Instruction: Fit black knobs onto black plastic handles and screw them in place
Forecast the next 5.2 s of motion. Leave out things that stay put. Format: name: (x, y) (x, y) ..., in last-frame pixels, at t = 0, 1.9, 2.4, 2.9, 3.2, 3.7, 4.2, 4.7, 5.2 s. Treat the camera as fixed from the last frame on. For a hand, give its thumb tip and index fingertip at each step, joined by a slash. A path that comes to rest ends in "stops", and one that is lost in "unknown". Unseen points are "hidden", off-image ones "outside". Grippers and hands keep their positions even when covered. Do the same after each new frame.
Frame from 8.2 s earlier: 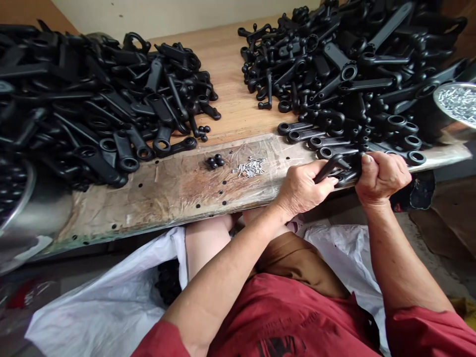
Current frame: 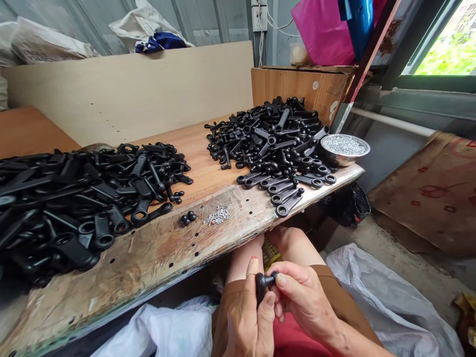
black plastic crank handle: (260, 290) hidden (241, 214) (237, 201) (240, 197) stops
black plastic crank handle: hidden hidden hidden hidden hidden (119, 194) (197, 213) (240, 198) (210, 181)
small black ball knob: (275, 279) hidden hidden hidden hidden (253, 189) stops
small black ball knob: hidden hidden hidden hidden (187, 219) (182, 210) (221, 200) (279, 183) (251, 207)
right hand: (276, 278)/(267, 290) (238, 230)/(238, 234) (259, 198)/(259, 204) (239, 191)/(238, 196) (196, 222)/(197, 221) (182, 215)/(180, 217) (220, 204)/(217, 203) (282, 184)/(272, 181) (253, 198)/(246, 208)

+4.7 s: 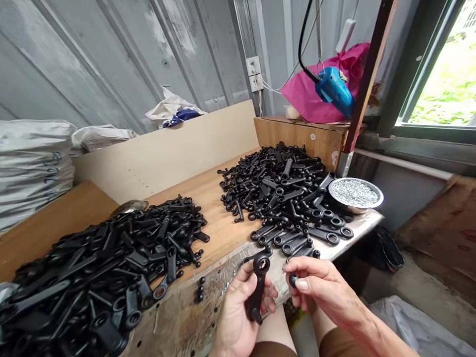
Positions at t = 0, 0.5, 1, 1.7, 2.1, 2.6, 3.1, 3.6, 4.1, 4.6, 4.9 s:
black plastic crank handle: (257, 288) (231, 287) (236, 302) (248, 302) (266, 283) (267, 270) stops
black plastic crank handle: hidden hidden hidden hidden hidden hidden hidden hidden (181, 216) (254, 324) (261, 318)
small black ball knob: (293, 281) (267, 309) (252, 317) (254, 318) hidden hidden hidden hidden hidden (275, 257) (275, 257)
small black ball knob: hidden hidden hidden hidden hidden hidden hidden (220, 251) (262, 266) (278, 292) (281, 296)
left hand: (260, 277)/(260, 269) (224, 261)/(225, 249) (233, 274)/(231, 259) (241, 287)/(239, 273) (252, 299)/(246, 280) (177, 312)/(181, 302) (196, 251)/(201, 247) (211, 226)/(212, 220) (184, 203)/(185, 206) (254, 299)/(261, 277) (258, 297)/(263, 277)
right hand: (295, 285)/(285, 275) (270, 301)/(264, 305) (254, 310)/(249, 320) (254, 306)/(257, 322) (276, 270)/(283, 279) (261, 258)/(264, 261) (208, 282)/(203, 287) (220, 252)/(217, 251) (267, 265)/(258, 260) (279, 299)/(272, 288) (282, 296)/(273, 299)

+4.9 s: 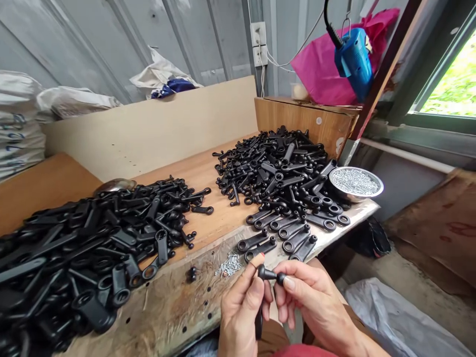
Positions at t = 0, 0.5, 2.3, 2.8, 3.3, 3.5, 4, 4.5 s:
black plastic crank handle: (260, 299) (262, 287) (238, 293) (233, 298) (270, 304) (269, 271) (275, 245) (275, 241)
left hand: (259, 279)/(262, 259) (266, 286)/(261, 264) (243, 299)/(243, 280) (243, 294)/(250, 295) unknown
right hand: (283, 278)/(272, 281) (283, 269)/(275, 283) (227, 261)/(213, 228) (215, 282)/(208, 264) (276, 295)/(284, 303) (286, 266)/(282, 273) (306, 257)/(298, 259) (300, 249)/(306, 254)

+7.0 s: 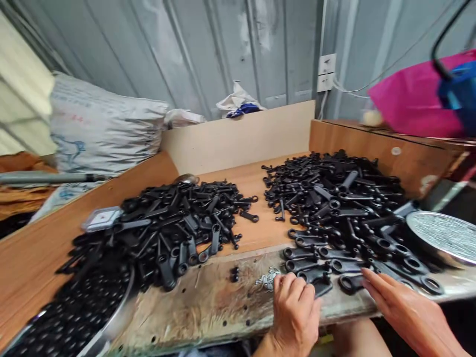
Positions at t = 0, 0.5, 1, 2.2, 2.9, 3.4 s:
black plastic crank handle: (249, 216) (249, 216) (251, 215) (335, 352) (331, 332) (339, 337)
small black ball knob: hidden hidden hidden outside (354, 324) (357, 332)
left hand: (309, 292)/(311, 298) (218, 236)/(229, 232) (258, 215)/(257, 208) outside/(327, 323) (331, 328)/(321, 301) (338, 345)/(332, 313)
right hand: (366, 284)/(357, 272) (249, 276)/(237, 278) unknown

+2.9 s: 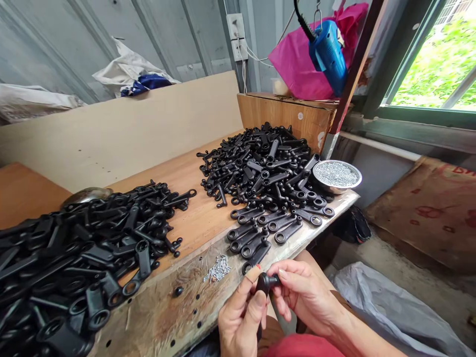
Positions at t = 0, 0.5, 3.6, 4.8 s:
black plastic crank handle: (261, 297) (267, 298) (220, 230) (220, 230)
black plastic crank handle: hidden hidden (104, 282) outside
small black ball knob: (178, 292) (178, 292) (222, 286) outside
left hand: (260, 294)/(256, 272) (269, 304)/(263, 279) (125, 276)/(122, 271) outside/(274, 350)
right hand: (279, 273)/(269, 278) (283, 273)/(273, 283) (227, 300)/(223, 279) outside

